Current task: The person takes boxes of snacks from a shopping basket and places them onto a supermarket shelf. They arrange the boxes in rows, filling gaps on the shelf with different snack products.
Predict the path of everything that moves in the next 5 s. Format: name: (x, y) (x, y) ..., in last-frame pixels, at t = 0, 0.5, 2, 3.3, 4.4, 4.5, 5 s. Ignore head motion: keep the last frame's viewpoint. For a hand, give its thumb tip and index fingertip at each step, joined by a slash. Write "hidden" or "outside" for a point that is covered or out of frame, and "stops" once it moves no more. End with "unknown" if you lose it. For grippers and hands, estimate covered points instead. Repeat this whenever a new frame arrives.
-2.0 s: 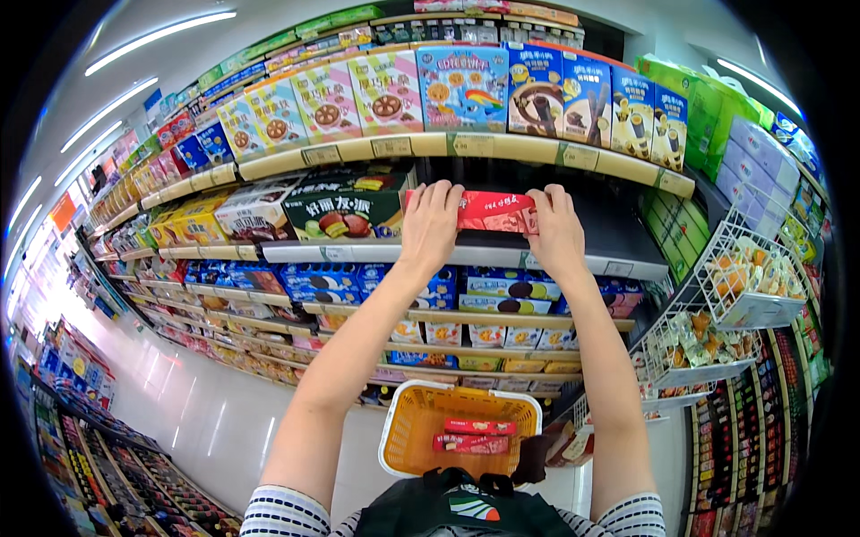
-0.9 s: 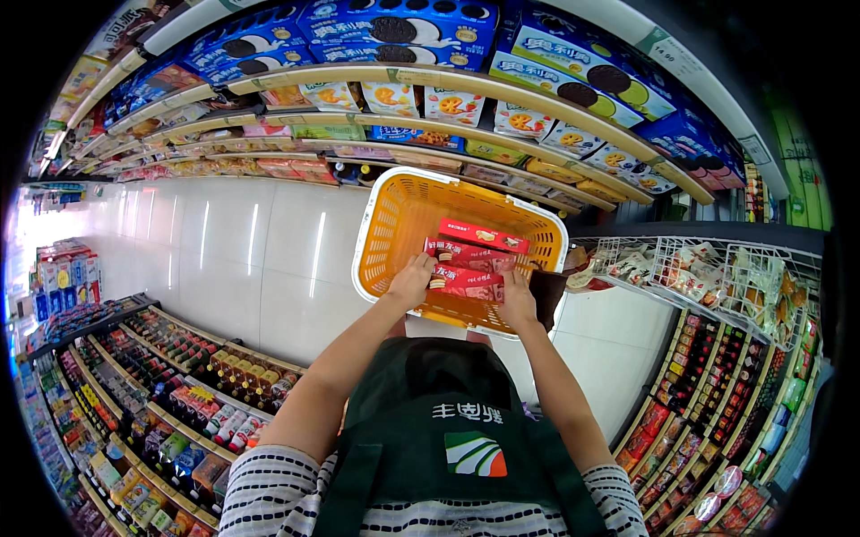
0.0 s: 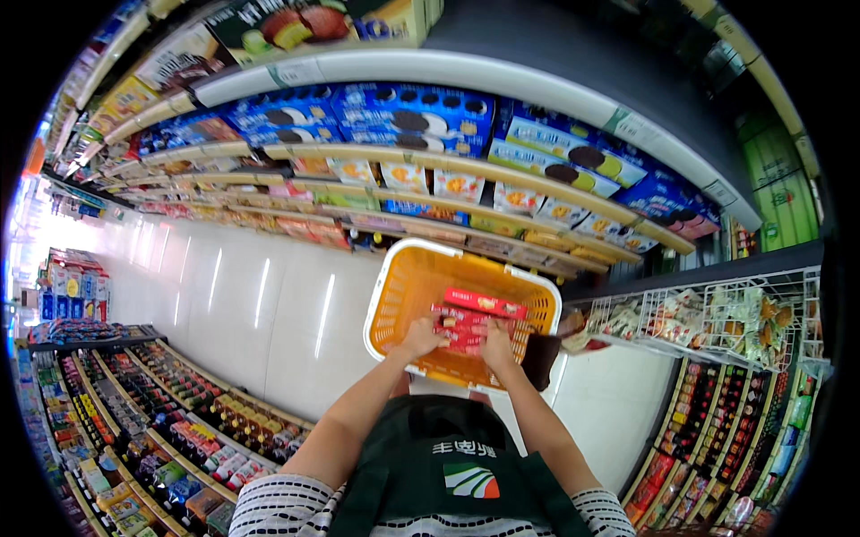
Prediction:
dark green snack pie box: (320, 23) (320, 23) (349, 7) (470, 285) (473, 319) stops
left hand: (445, 333)/(441, 312) (375, 120)/(362, 85) (278, 31)/(259, 24) (419, 296)/(405, 275) (441, 321)/(431, 305) (442, 311)/(432, 291) (364, 128)/(355, 90)
right hand: (484, 337)/(482, 323) (470, 126)/(470, 95) (435, 18)/outside (513, 313)/(530, 293) (505, 338)/(519, 324) (500, 326)/(514, 311) (458, 131)/(460, 93)

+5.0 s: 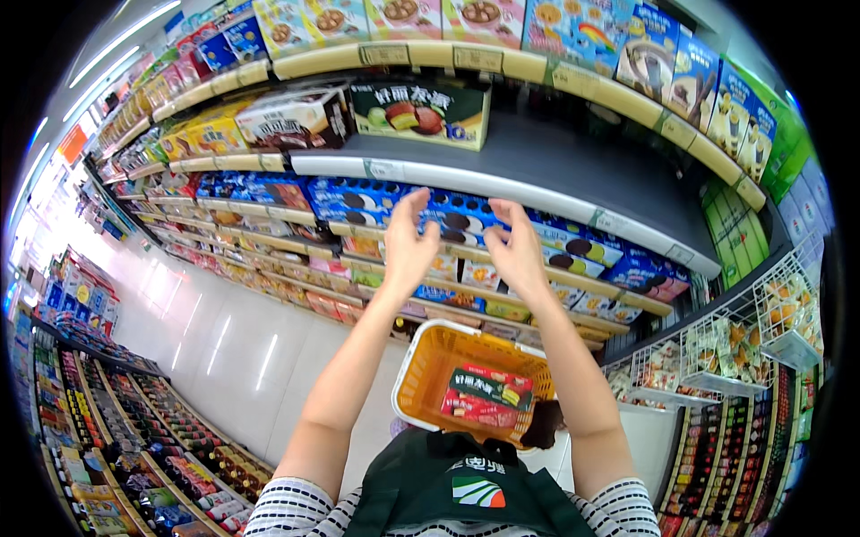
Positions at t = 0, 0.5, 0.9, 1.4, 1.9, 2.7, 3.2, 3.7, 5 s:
dark green snack pie box: (419, 113) (418, 110) (421, 111) (441, 121) (489, 249) (482, 402) (485, 408) stops
dark brown cleaning cloth: (543, 424) (543, 424) (543, 424) (543, 424) (543, 424) (543, 424) (543, 424) (537, 425) (628, 176)
left hand: (428, 222)/(423, 193) (388, 131)/(368, 109) (389, 126)/(361, 107) (387, 128)/(364, 104) (410, 264)/(393, 212) (438, 405)/(429, 395) (442, 411)/(435, 398) (476, 391)/(479, 375) (511, 136)/(518, 126)
right hand: (492, 231)/(495, 203) (463, 125)/(500, 90) (467, 123)/(490, 91) (507, 167)/(531, 123) (549, 291)/(578, 246) (510, 427)/(524, 401) (516, 431)/(522, 409) (547, 420)/(553, 417) (629, 149)/(631, 154)

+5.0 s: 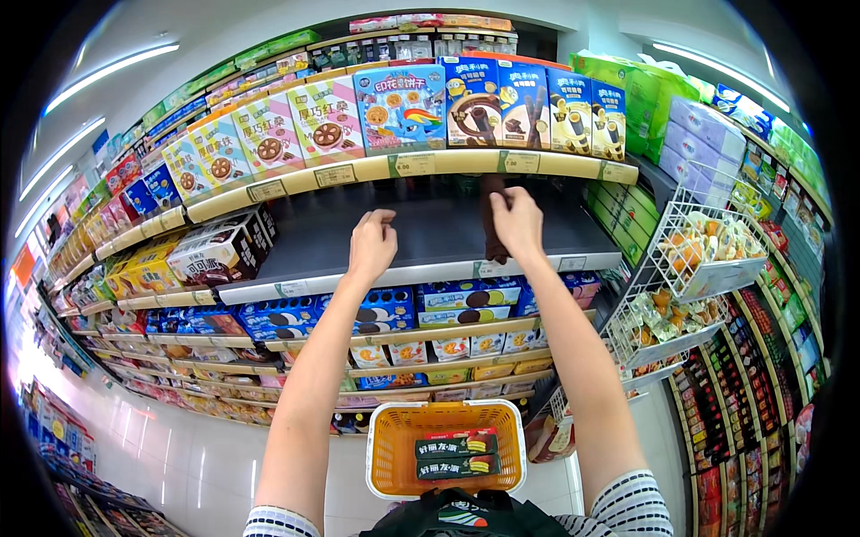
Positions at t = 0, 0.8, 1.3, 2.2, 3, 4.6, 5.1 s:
dark brown cleaning cloth: (493, 222) (478, 237) (454, 235) (410, 232) hidden hidden (442, 196)
left hand: (386, 227)/(390, 216) (384, 239)/(385, 235) (387, 237)/(388, 236) (385, 222)/(365, 209) (383, 230)/(374, 229) (537, 243)/(536, 232) (451, 235)/(452, 227)
right hand: (487, 197)/(494, 199) (481, 235)/(476, 228) (584, 227)/(594, 220) (360, 247)/(361, 243) (555, 209)/(560, 204) (574, 210)/(576, 200) (446, 201)/(440, 189)

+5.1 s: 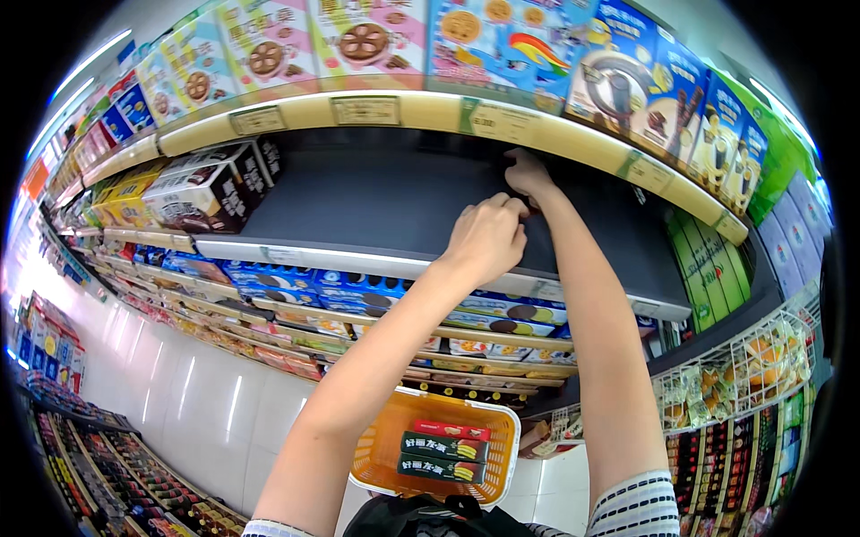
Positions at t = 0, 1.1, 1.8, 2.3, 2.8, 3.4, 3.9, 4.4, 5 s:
dark brown cleaning cloth: (509, 164) (319, 170) (357, 225) (565, 256) (627, 366) (591, 408) (580, 395) (590, 362) (520, 231)
left hand: (517, 227)/(520, 215) (327, 210)/(331, 200) (329, 267)/(337, 259) (483, 277)/(497, 271) (590, 355)/(597, 316) (587, 401)/(605, 352) (588, 370)/(590, 352) (579, 325)/(589, 332) (494, 227)/(505, 218)
right hand: (513, 170)/(507, 153) (318, 179)/(309, 165) (349, 224)/(327, 225) (560, 248)/(534, 236) (638, 356)/(627, 331) (601, 413)/(604, 372) (606, 397)/(611, 377) (584, 393)/(607, 354) (546, 234)/(542, 215)

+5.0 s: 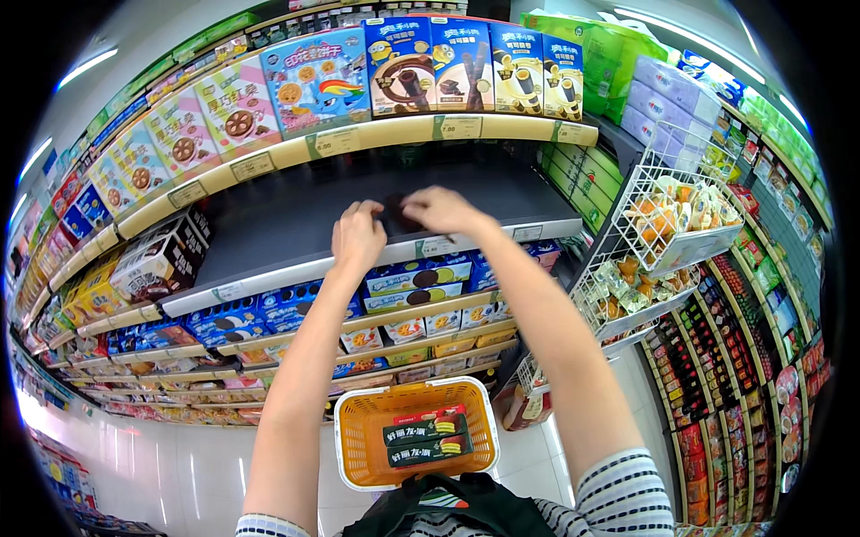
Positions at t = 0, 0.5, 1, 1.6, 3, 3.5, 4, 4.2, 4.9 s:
dark brown cleaning cloth: (402, 215) (542, 200) (409, 214) (546, 202) (255, 215) (240, 224) (240, 261) (291, 247) (529, 203)
left hand: (377, 219)/(384, 209) (380, 224)/(387, 220) (382, 224)/(384, 221) (381, 224)/(384, 223) (239, 269)/(234, 260) (237, 290)/(228, 269) (266, 283)/(249, 255) (319, 264)/(316, 240) (481, 251)/(492, 224)
right hand: (422, 210)/(416, 197) (545, 204)/(541, 195) (422, 215)/(417, 204) (548, 203)/(550, 195) (265, 217)/(254, 207) (246, 235)/(239, 228) (274, 251)/(257, 257) (332, 236)/(315, 244) (541, 203)/(538, 202)

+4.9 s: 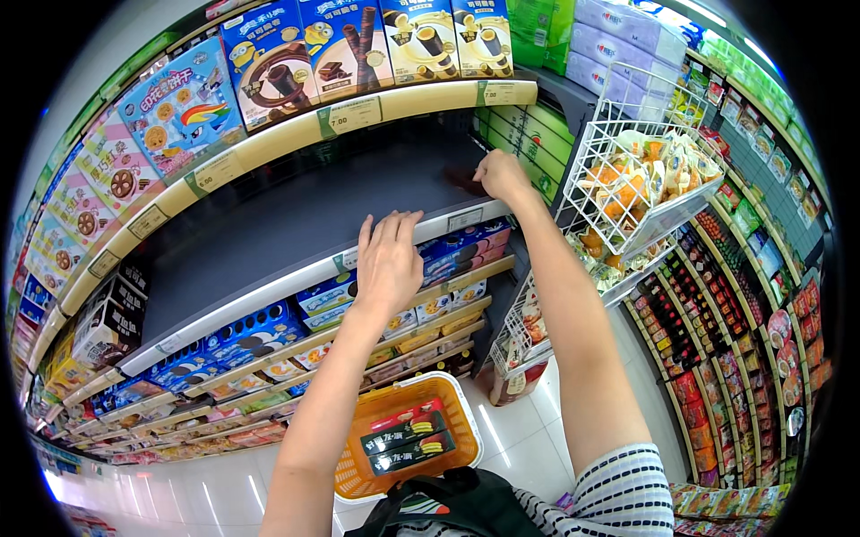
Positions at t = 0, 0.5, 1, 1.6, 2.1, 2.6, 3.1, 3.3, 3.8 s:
dark green snack pie box: (411, 454) (411, 454) (411, 454) (411, 454) (410, 453) (413, 452) (400, 446) (362, 430) (158, 341)
dark brown cleaning cloth: (465, 179) (435, 204) (412, 422) (394, 469) (470, 427) (468, 434) stops
left hand: (410, 249)/(417, 216) (407, 274)/(395, 239) (402, 420)/(394, 407) (371, 478)/(369, 473) (393, 471)/(389, 458) (386, 471)/(375, 458) (373, 463)/(367, 458) (336, 446)/(320, 435) (150, 394)/(115, 357)
right hand: (479, 176)/(476, 176) (468, 215)/(450, 198) (412, 410)/(409, 404) (408, 459)/(406, 447) (479, 450)/(472, 439) (459, 447)/(458, 432) (446, 432)/(451, 420) (419, 406)/(423, 389) (253, 310)/(245, 267)

